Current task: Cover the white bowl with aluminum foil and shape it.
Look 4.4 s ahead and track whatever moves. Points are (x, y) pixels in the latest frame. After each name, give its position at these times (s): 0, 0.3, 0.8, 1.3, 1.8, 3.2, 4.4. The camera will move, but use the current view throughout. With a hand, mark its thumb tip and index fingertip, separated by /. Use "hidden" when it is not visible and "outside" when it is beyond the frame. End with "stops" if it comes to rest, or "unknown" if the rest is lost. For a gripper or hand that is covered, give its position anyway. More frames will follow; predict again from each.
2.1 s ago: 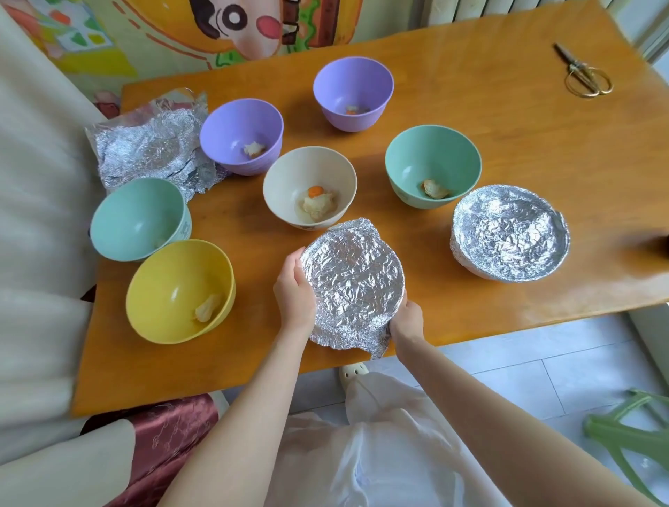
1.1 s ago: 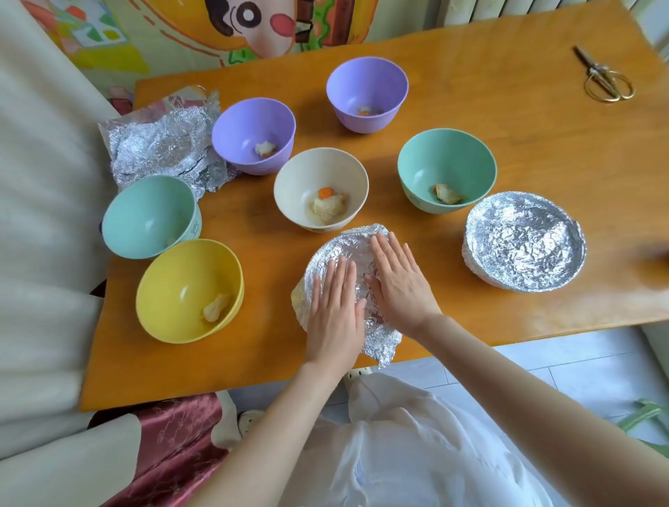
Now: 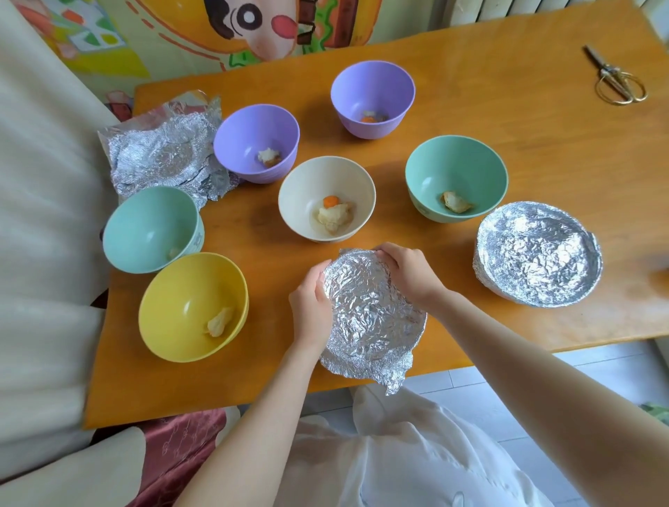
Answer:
foil-covered white bowl: (371, 312) (367, 313) (367, 308) (368, 311) (367, 315) (342, 306) (343, 300)
left hand: (318, 277)/(329, 260) (312, 306)/(306, 283) (332, 261)/(339, 241) (323, 271)/(335, 254) (305, 301)/(309, 277) (281, 301)/(284, 271) (292, 266)/(298, 251)
right hand: (379, 250)/(375, 257) (374, 252)/(372, 235) (399, 260)/(393, 250) (406, 262)/(392, 265) (384, 260)/(375, 255) (366, 258)/(357, 251) (388, 266)/(378, 254)

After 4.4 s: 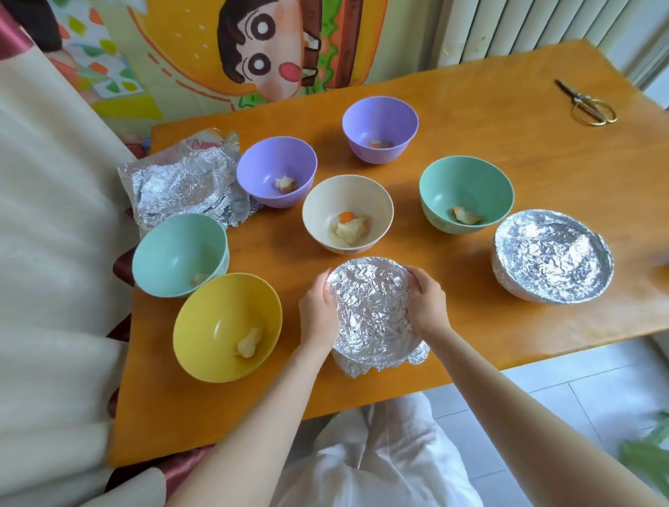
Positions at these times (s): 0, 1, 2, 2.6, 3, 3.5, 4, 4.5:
foil-covered white bowl: (373, 312) (371, 320) (361, 316) (360, 316) (368, 303) (367, 304) (366, 316) (364, 320)
left hand: (323, 280)/(326, 267) (339, 272)/(355, 255) (312, 290)/(318, 267) (308, 304)/(314, 276) (329, 321)/(312, 308) (314, 278)/(322, 267) (307, 294)/(314, 280) (321, 286)/(332, 269)
right hand: (415, 276)/(402, 265) (377, 266)/(357, 256) (388, 280)/(387, 266) (394, 273)/(387, 285) (416, 289)/(419, 273) (414, 286)/(405, 275) (406, 286)/(410, 278) (409, 289)/(397, 297)

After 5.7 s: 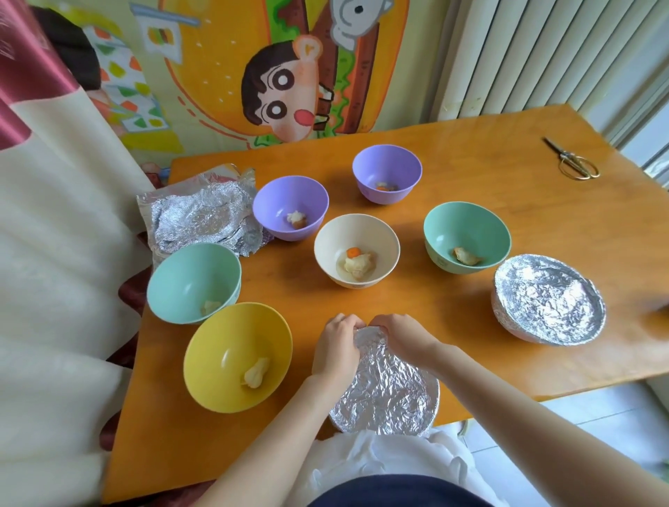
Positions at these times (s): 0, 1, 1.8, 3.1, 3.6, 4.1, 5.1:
foil-covered white bowl: (383, 384) (383, 382) (375, 377) (366, 376) stops
left hand: (346, 338)/(362, 319) (344, 332)/(361, 317) (349, 317)/(358, 315) (340, 319)/(349, 315) (346, 320)/(358, 315) (353, 316)/(364, 316) (329, 331)/(348, 316)
right hand: (394, 329)/(367, 327) (395, 329)/(378, 331) (383, 315)/(370, 318) (374, 313)/(366, 321) (378, 305)/(394, 337) (369, 295)/(373, 325) (379, 314)/(366, 319)

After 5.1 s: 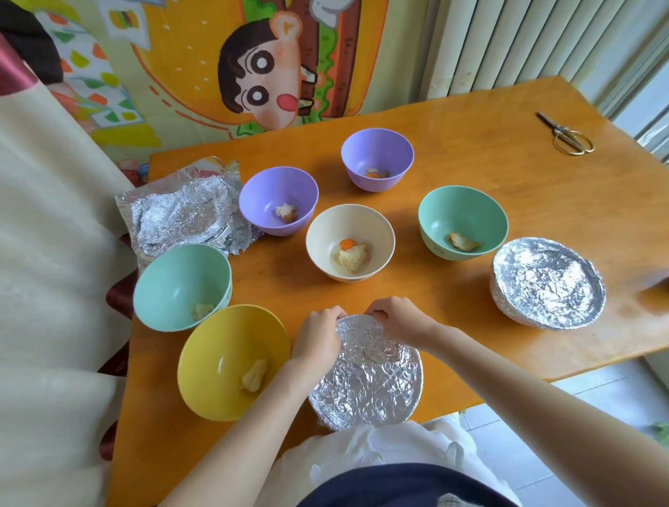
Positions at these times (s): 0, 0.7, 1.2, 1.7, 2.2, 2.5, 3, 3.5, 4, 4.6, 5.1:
foil-covered white bowl: (366, 374) (367, 379) (370, 378) (371, 376) (370, 352) (369, 368) (372, 377) stops
left hand: (327, 329)/(346, 312) (332, 334)/(339, 312) (335, 329)/(347, 311) (333, 324)/(349, 307) (330, 304)/(338, 296) (338, 310)/(348, 303) (340, 327)/(347, 314) (335, 328)/(347, 314) (326, 322)/(341, 309) stops
right hand: (377, 309)/(364, 313) (353, 331)/(347, 319) (356, 333)/(345, 317) (374, 316)/(363, 318) (383, 292)/(368, 293) (376, 305)/(360, 309) (366, 319)/(352, 323) (353, 336)/(340, 326) (349, 322)/(359, 327) (369, 304)/(376, 317) (338, 290)/(347, 321)

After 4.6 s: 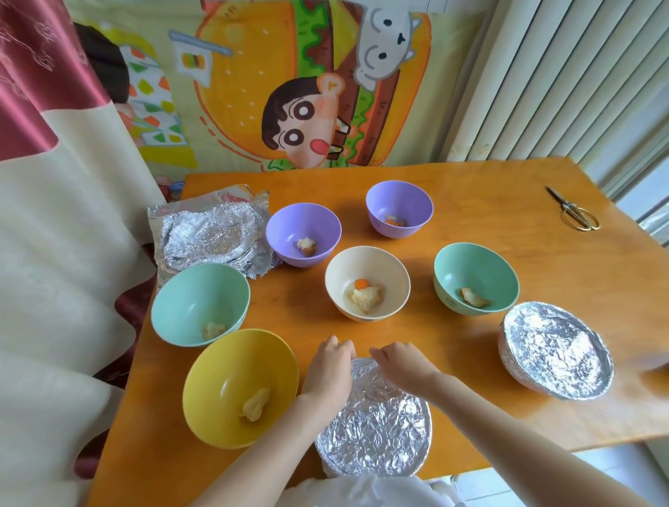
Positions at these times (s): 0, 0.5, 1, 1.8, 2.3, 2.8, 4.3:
foil-covered white bowl: (373, 420) (373, 420) (370, 417) (364, 404) (375, 419) (377, 420) (396, 425)
left hand: (334, 359)/(352, 346) (336, 357)/(352, 346) (331, 359)/(347, 349) (343, 346)/(355, 344) (349, 357)/(359, 359) (345, 362)/(359, 354) (361, 365)/(373, 361)
right hand: (381, 346)/(388, 360) (353, 328)/(357, 360) (371, 334)/(373, 359) (389, 341)/(379, 351) (393, 358)/(382, 360) (375, 346)/(392, 367) (404, 337)/(424, 381)

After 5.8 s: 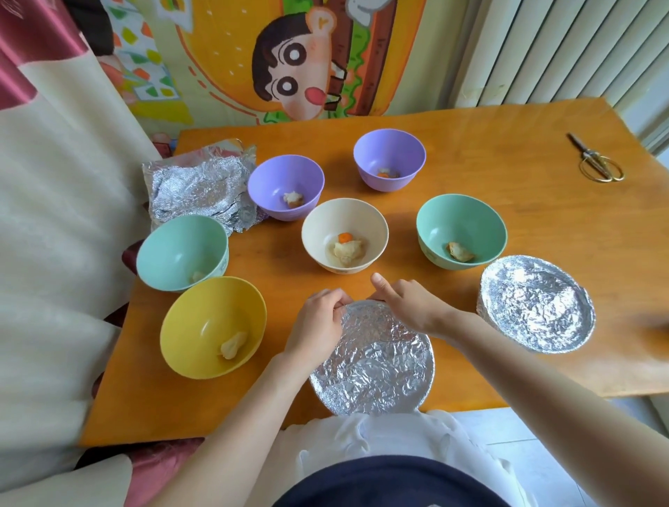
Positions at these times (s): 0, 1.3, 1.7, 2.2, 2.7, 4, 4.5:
foil-covered white bowl: (372, 360) (356, 356) (360, 357) (366, 357) (352, 351) (342, 354) (346, 356)
left hand: (341, 305)/(351, 303) (328, 302)/(339, 297) (333, 301)/(345, 295) (341, 302)/(353, 297) (320, 301)/(329, 292) (307, 303)/(322, 293) (318, 305)/(327, 302)
right hand: (370, 272)/(360, 308) (369, 297)/(348, 299) (363, 282)/(365, 303) (351, 273)/(360, 303) (347, 274)/(354, 304) (331, 286)/(353, 307) (335, 283)/(344, 307)

